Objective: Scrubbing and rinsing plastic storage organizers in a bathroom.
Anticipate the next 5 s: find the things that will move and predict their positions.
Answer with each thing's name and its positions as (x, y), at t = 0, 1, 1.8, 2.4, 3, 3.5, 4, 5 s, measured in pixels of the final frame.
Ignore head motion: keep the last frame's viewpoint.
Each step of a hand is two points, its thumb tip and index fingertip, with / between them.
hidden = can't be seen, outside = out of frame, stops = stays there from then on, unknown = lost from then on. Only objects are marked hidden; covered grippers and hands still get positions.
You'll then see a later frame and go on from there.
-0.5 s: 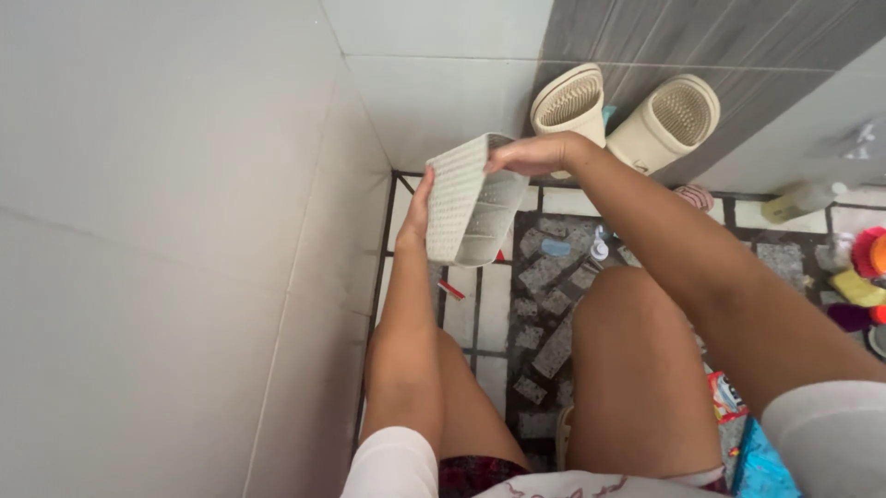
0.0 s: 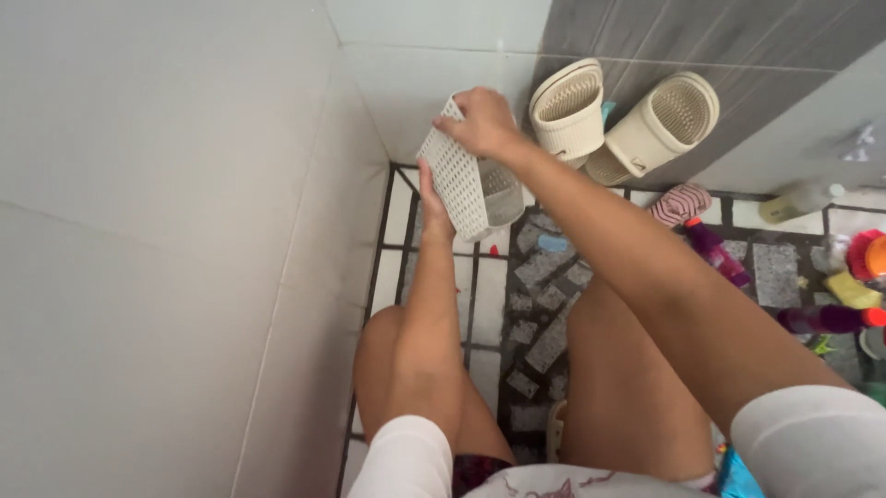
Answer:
white perforated plastic organizer: (471, 173) (495, 178) (472, 187) (472, 189) (485, 196) (484, 194) (483, 203) (483, 234)
pink scrubbing sponge: hidden hidden (471, 185) hidden hidden (472, 195) (467, 216) (482, 219)
left hand: (418, 163)/(451, 151) (447, 168)/(475, 198) (439, 211)/(472, 202) (448, 223)/(469, 211) (454, 225)/(476, 217) (447, 223)/(474, 210) (448, 230)/(474, 221) (446, 247)/(471, 247)
right hand: (437, 124)/(457, 122) (474, 240)/(468, 230) (469, 185)/(474, 181) (438, 225)/(463, 233) (440, 235)/(459, 249) (465, 201)/(465, 186) (448, 212)/(472, 215) (467, 236)/(457, 216)

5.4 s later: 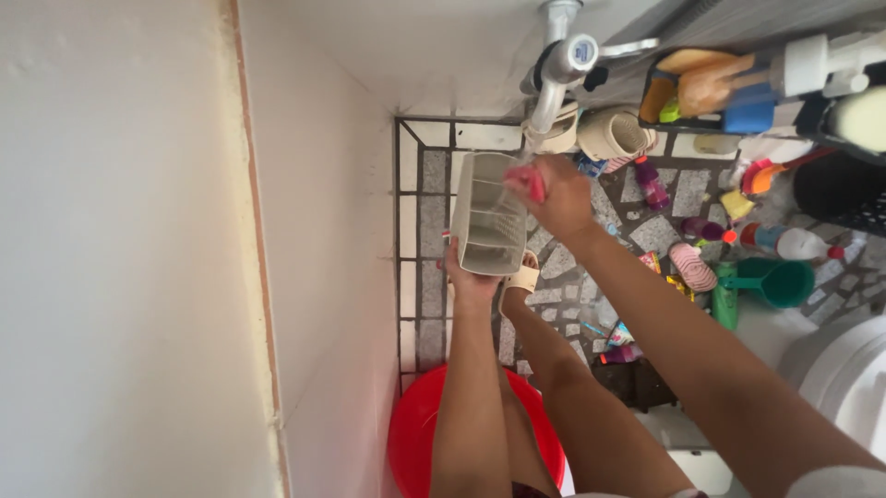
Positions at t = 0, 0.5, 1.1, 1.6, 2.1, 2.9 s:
white perforated plastic organizer: (490, 214) (478, 191) (538, 180) (555, 190) (521, 192) (483, 197)
pink scrubbing sponge: (525, 183) (535, 196) (560, 213) (569, 236) (555, 223) (501, 141)
left hand: (452, 238)/(476, 223) (474, 236)/(411, 203) (506, 142)/(477, 133) (516, 142)/(524, 146) (536, 153)/(490, 136) (516, 221)/(476, 174)
right hand: (500, 198)/(514, 180) (515, 164)/(502, 168) (582, 170)/(560, 163) (599, 198)/(581, 190) (579, 178)/(556, 174) (501, 138)/(494, 145)

